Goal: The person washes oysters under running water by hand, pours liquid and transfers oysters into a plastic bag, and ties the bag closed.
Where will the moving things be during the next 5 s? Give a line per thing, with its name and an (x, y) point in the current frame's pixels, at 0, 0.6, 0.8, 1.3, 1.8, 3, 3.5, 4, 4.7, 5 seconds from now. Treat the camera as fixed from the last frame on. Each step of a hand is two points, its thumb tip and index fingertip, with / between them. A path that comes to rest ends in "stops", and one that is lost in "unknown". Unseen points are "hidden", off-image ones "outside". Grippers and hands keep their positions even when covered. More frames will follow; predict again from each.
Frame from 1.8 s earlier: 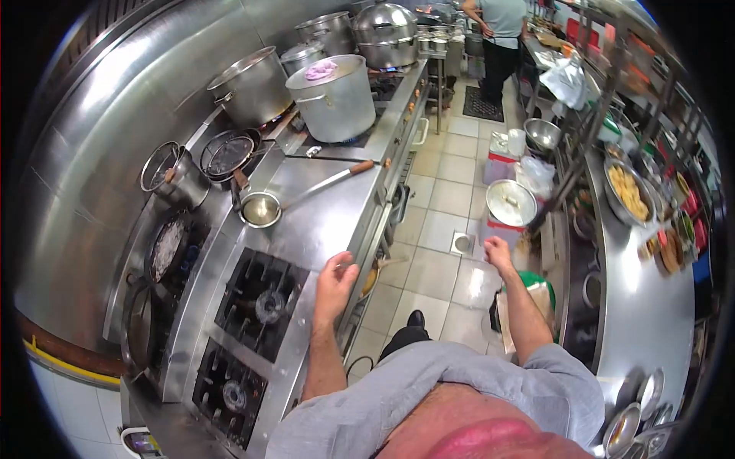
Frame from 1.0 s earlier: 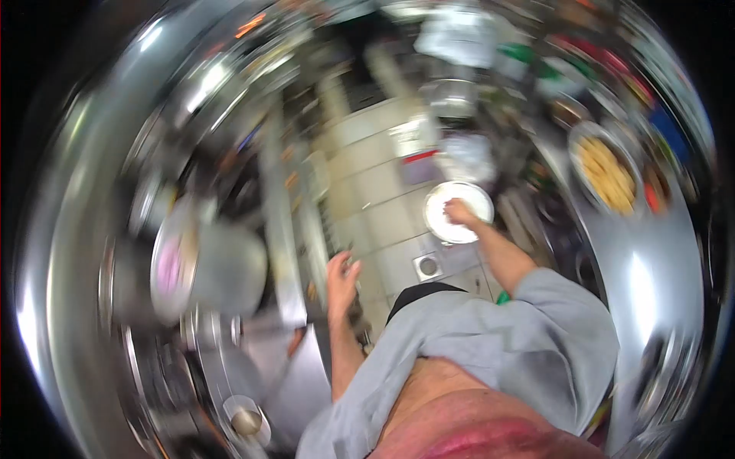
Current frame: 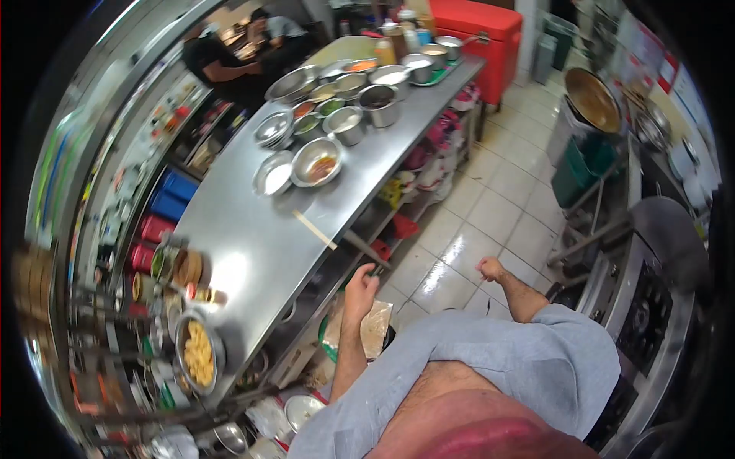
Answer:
left hand: (375, 281)/(371, 270) (483, 129)/(483, 122) (506, 94)/(505, 90) (511, 20)/(508, 18) outside outside outside outside (313, 53)/(311, 58) (320, 80)/(322, 82)
right hand: (476, 267)/(478, 268) (549, 216)/(554, 227) (561, 192)/(562, 201) (570, 105)/(570, 108) (555, 69)/(555, 73) (487, 18)/(486, 16) (440, 17)/(437, 17) (386, 24)/(384, 26) (312, 53)/(311, 54) (279, 70)/(279, 72)

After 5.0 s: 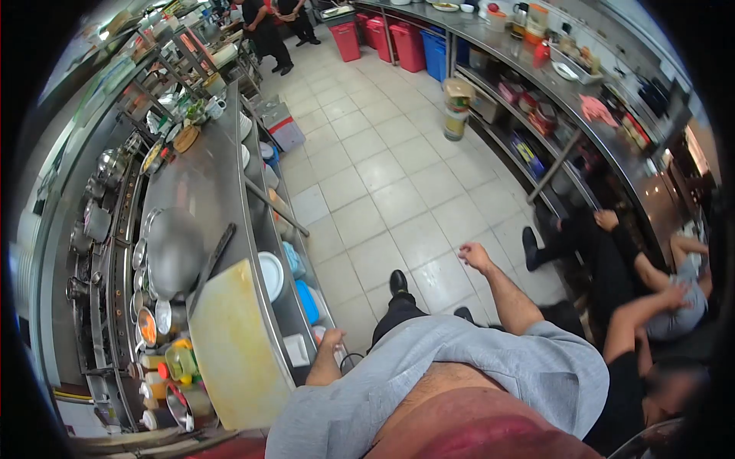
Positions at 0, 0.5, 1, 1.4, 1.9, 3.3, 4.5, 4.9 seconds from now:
clear plastic bag: hidden hidden hidden hidden hidden hidden outside (385, 4)
left hand: (344, 329)/(344, 330) (338, 197)/(339, 201) (354, 130)/(354, 134) (352, 93)/(351, 97) (378, 53)/(378, 55) (378, 47)/(374, 50) (397, 3)/(387, 0) (398, 21)/(387, 20)
right hand: (460, 256)/(460, 253) (482, 205)/(483, 206) (438, 81)/(439, 82) (432, 59)/(433, 60) (447, 0)/(449, 1) outside outside outside/(371, 2)

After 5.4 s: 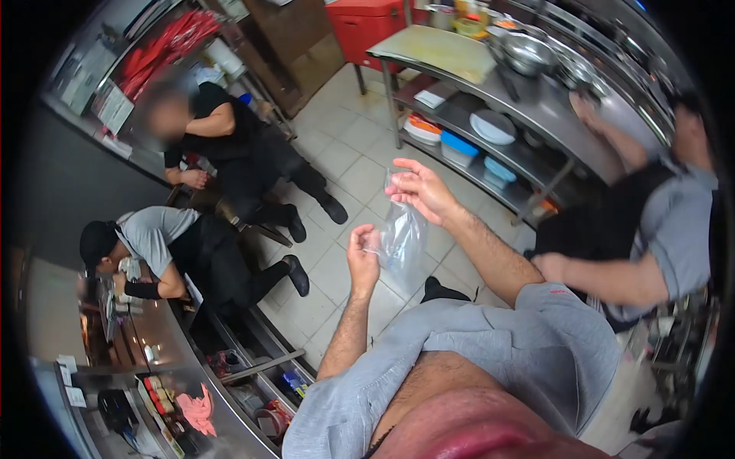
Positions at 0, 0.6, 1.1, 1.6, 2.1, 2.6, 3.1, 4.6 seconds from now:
clear plastic bag: (402, 239) (323, 86) outside hidden hidden hidden hidden outside
left hand: (376, 235)/(374, 228) (318, 90)/(312, 82) (285, 15)/(283, 12) unknown
right hand: (398, 174)/(393, 163) (333, 75)/(327, 67) outside outside outside outside outside outside

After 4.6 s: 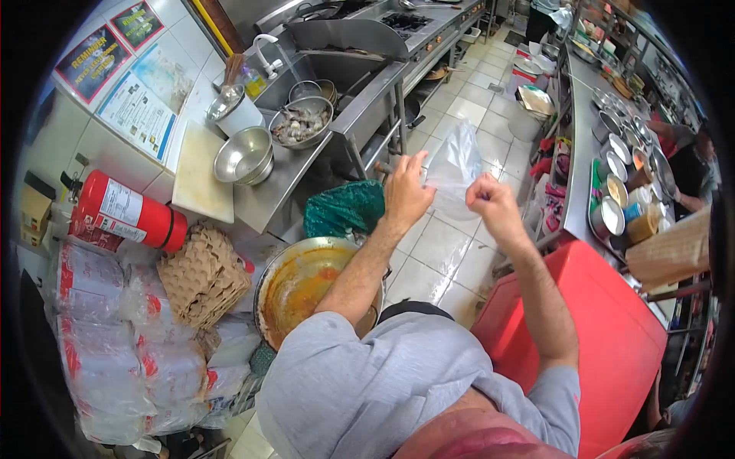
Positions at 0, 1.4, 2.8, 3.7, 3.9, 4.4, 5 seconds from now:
clear plastic bag: (455, 170) (315, 150) (316, 223) (318, 141) (341, 97) (361, 59) (365, 57)
perforated steel colander: (243, 155) (243, 153) (296, 115) stops
steel mixing bowl: (255, 174) hidden (253, 171) (225, 136) (242, 98) (324, 33) (348, 30)
left hand: (432, 183)/(427, 154) (321, 156)/(308, 159) (328, 229)/(314, 233) (318, 148)/(308, 151) (339, 102)/(331, 104) (359, 61)/(351, 64) (362, 60)/(353, 59)
right hand: (473, 202)/(467, 194) (253, 130)/(256, 128) (252, 152)/(252, 152) (235, 111)/(233, 115) (254, 78)/(254, 80) (334, 23)/(332, 25) (363, 22)/(358, 24)

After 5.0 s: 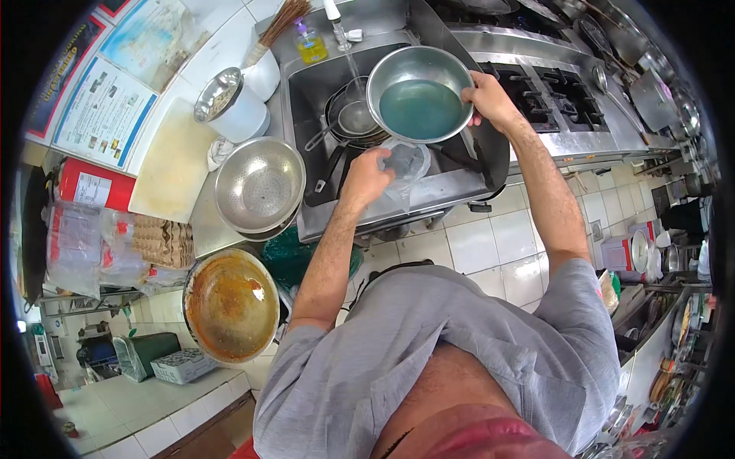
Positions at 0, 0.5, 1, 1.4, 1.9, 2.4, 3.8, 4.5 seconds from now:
steel mixing bowl: (420, 94) (422, 102) (423, 104) (423, 106) (422, 106) (420, 107) (411, 102) (409, 107)

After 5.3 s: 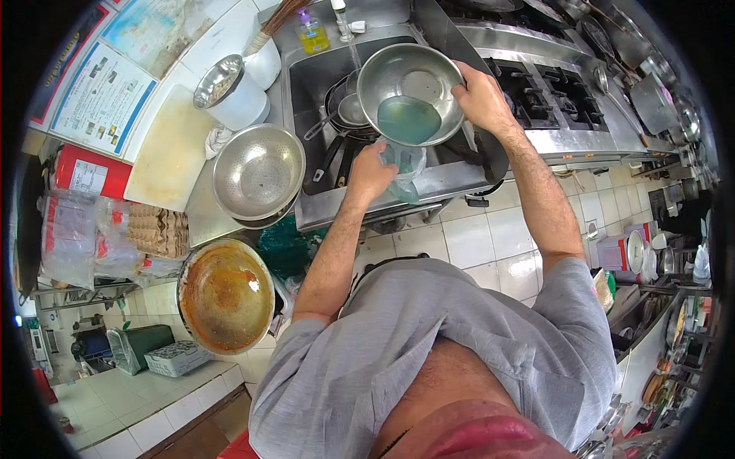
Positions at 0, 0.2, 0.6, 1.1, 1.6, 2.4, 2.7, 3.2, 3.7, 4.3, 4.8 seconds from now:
clear plastic bag: (404, 168) (403, 168) (403, 169) (392, 163) (369, 169) (530, 262) (552, 334) (580, 359) (613, 365) stops
steel mixing bowl: (411, 94) (410, 95) (407, 96) (414, 90) (394, 149) (476, 204) hidden hidden hidden hidden hidden
left hand: (392, 168)/(382, 149) (392, 168)/(382, 149) (392, 168)/(382, 149) (379, 170)/(372, 147) (357, 172)/(348, 149) (520, 231)/(533, 231) (577, 323)/(583, 328) (555, 369)/(582, 353) (596, 387)/(606, 382) (608, 377)/(607, 377) (617, 361)/(618, 358)
right hand: (458, 85)/(450, 66) (457, 85)/(448, 65) (455, 85)/(446, 62) (455, 92)/(449, 84) (411, 143)/(402, 128) (531, 270)/(538, 269) (555, 322)/(571, 312) (588, 369)/(589, 364) (622, 375)/(631, 361) (624, 366)/(631, 354) (623, 370)/(626, 370)

